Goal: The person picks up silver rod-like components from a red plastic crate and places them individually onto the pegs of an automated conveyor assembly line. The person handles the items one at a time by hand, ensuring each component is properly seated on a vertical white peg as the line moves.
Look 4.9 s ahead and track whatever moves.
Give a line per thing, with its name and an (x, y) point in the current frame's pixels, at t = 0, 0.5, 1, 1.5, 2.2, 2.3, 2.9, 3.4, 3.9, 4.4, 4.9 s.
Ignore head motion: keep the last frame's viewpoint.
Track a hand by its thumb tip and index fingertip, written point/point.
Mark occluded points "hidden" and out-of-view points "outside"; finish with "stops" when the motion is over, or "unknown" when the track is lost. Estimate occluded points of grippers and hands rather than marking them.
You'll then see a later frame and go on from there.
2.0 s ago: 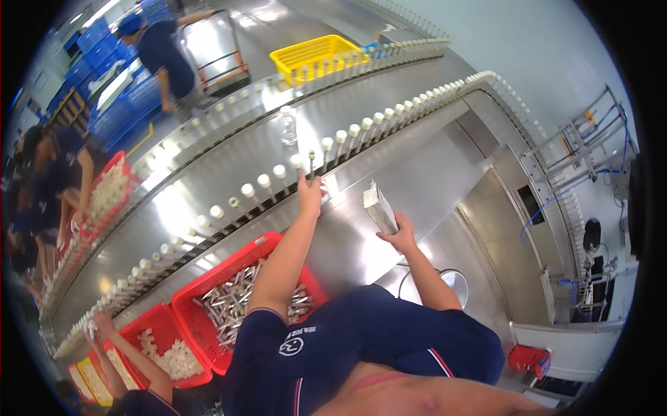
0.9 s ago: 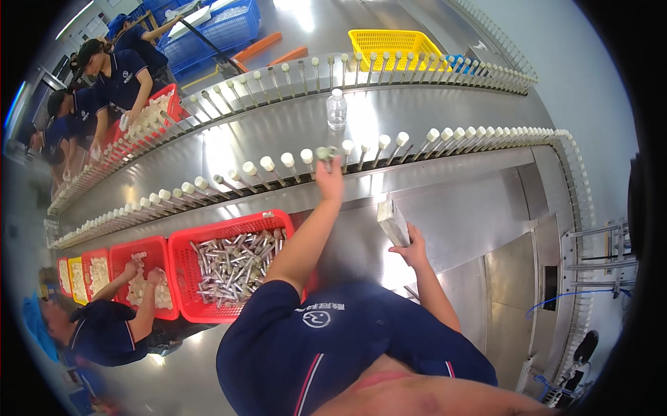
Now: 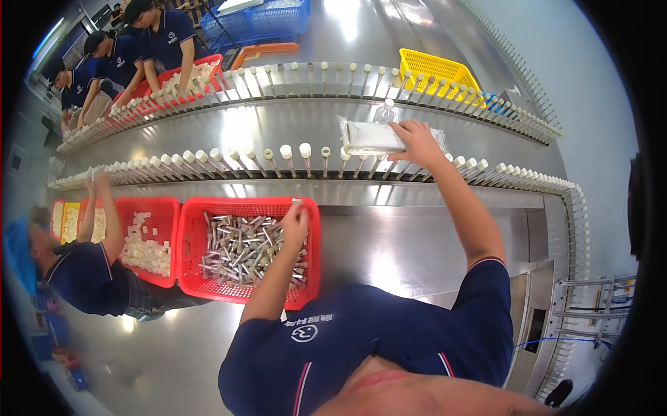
white block wrapped in clear plastic: (388, 138) (413, 137) (425, 141) (422, 148) (397, 152) (393, 151) (400, 156) (414, 167) (406, 166) (401, 156) (395, 146)
silver rod with beige tip: (299, 210) (346, 179) (336, 163) (283, 229) hidden hidden hidden hidden hidden hidden hidden
silver rod with beige tip: (325, 158) (340, 158) (353, 158) (284, 239) hidden hidden hidden hidden hidden hidden hidden
left hand: (305, 213)/(300, 202) (355, 178)/(351, 173) (350, 165)/(350, 162) (288, 237)/(284, 230) (234, 283)/(230, 282) (225, 286)/(221, 284) (223, 294)/(222, 293) (228, 305)/(226, 306) (231, 301)/(228, 302) (234, 296)/(231, 296) (230, 293)/(226, 295)
right hand: (390, 160)/(391, 123) (416, 160)/(423, 124) (425, 161)/(432, 127) (426, 169)/(429, 133) (403, 175)/(404, 139) (395, 174)/(397, 137) (405, 178)/(407, 141) (416, 190)/(421, 153) (413, 187)/(415, 151) unknown

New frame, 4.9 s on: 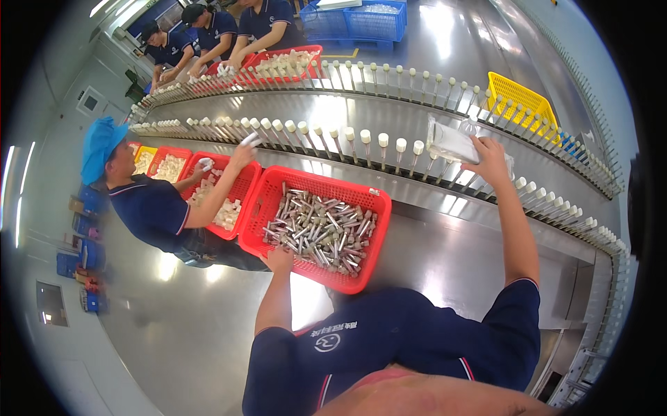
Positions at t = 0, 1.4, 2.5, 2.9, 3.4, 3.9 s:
white block wrapped in clear plastic: (464, 147) (461, 155) (462, 160) (468, 161) (470, 164) (473, 158)
silver rod with beige tip: hidden hidden (355, 144) (341, 157) (362, 174) hidden
left hand: (289, 250)/(285, 251) (292, 256)/(287, 257) (362, 146)/(359, 146) (349, 153)/(345, 151) (366, 174)/(359, 170) (308, 259)/(299, 254)
right hand: (465, 168)/(473, 137) (465, 175)/(469, 143) (461, 180)/(469, 151) (467, 179)/(476, 150) (468, 182)/(475, 154) (472, 178)/(481, 148)

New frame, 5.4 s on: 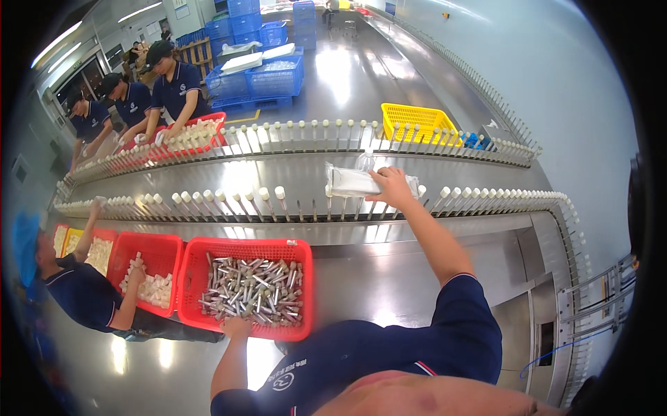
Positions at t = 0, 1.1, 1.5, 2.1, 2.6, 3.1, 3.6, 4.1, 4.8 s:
white block wrapped in clear plastic: (367, 183) (355, 190) (328, 185) (254, 177) (207, 189) (174, 191) (152, 190) (150, 192) (161, 185)
left hand: (250, 319)/(240, 321) (249, 323)/(240, 325) (237, 320)/(234, 321) (188, 319)/(185, 312) (146, 301)/(134, 291) (138, 288)/(129, 274) (136, 290)/(124, 275) (133, 283)/(122, 268) (139, 283)/(128, 268)
right hand: (369, 201)/(370, 173) (361, 207)/(357, 176) (334, 204)/(331, 173) (259, 198)/(258, 165) (212, 208)/(209, 180) (179, 206)/(174, 180) (156, 204)/(153, 179) (153, 204)/(152, 180) (164, 200)/(163, 176)

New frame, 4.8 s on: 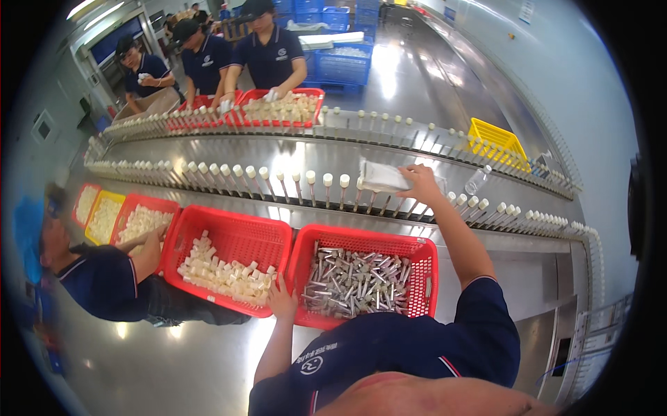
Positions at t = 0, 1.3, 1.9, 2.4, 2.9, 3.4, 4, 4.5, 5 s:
white block wrapped in clear plastic: (395, 178) (417, 186) (425, 189) (423, 189) (421, 192) (439, 195) (427, 177) (422, 179) (418, 175)
left hand: (295, 291)/(279, 273) (303, 297)/(288, 280) (304, 298)/(288, 281) (302, 300)/(286, 283) (301, 301)/(288, 283) (310, 301)/(296, 283) (303, 294)/(291, 276) (306, 287)/(292, 269) (300, 290)/(287, 273)
right hand: (399, 197)/(399, 169) (421, 204)/(422, 176) (427, 209)/(429, 176) (423, 207)/(429, 176) (421, 210)/(426, 182) (439, 213)/(443, 183) (428, 195)/(434, 168) (425, 197)/(427, 168) (421, 193)/(423, 164)

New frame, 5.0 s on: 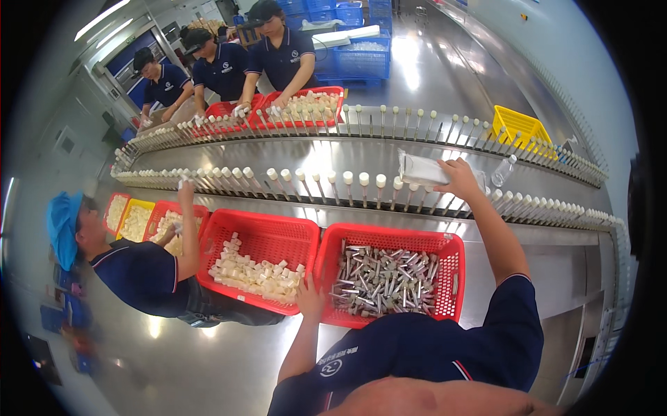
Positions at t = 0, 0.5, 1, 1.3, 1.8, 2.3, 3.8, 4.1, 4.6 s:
white block wrapped in clear plastic: (434, 173) (431, 170) (428, 175) (430, 178) (434, 178) (429, 172) (449, 168) (446, 179) (438, 170)
right hand: (437, 191)/(439, 161) (435, 190)/(436, 153) (434, 194)/(430, 157) (436, 197)/(433, 158) (438, 196)/(436, 162) (434, 191)/(433, 155) (453, 184)/(453, 150) (451, 195)/(448, 159) (442, 189)/(443, 162)

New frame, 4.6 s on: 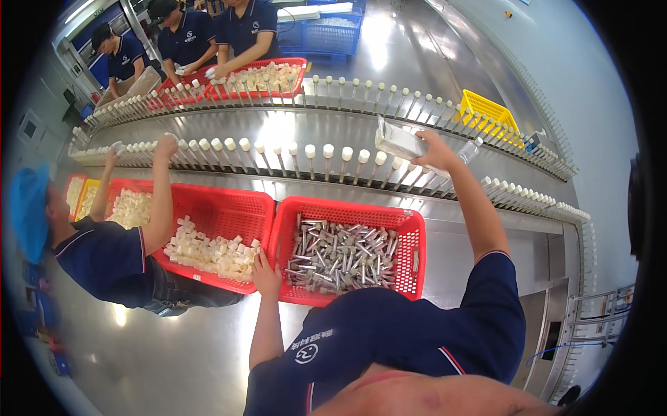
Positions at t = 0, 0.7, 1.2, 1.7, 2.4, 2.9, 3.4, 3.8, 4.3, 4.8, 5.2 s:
white block wrapped in clear plastic: (410, 146) (432, 163) (438, 170) (414, 163) (413, 157) (408, 163) (426, 165) (426, 161) (417, 158) (409, 156) (416, 155)
left hand: (277, 266)/(260, 249) (274, 200)/(272, 195) (282, 240)/(268, 228) (276, 246)/(261, 227) (291, 285)/(289, 277) (346, 251)/(350, 245) (317, 295)/(315, 290) (326, 297)/(323, 285) (319, 292)/(316, 288) (317, 284)/(311, 282) (314, 287)/(310, 284)
right hand: (413, 165)/(416, 137) (432, 186)/(436, 153) (438, 188)/(445, 157) (415, 185)/(421, 152) (414, 180)/(420, 149) (413, 178)/(414, 150) (429, 183)/(432, 152) (429, 183)/(431, 151) (421, 180)/(424, 149) (414, 174)/(416, 143) (423, 175)/(425, 146)

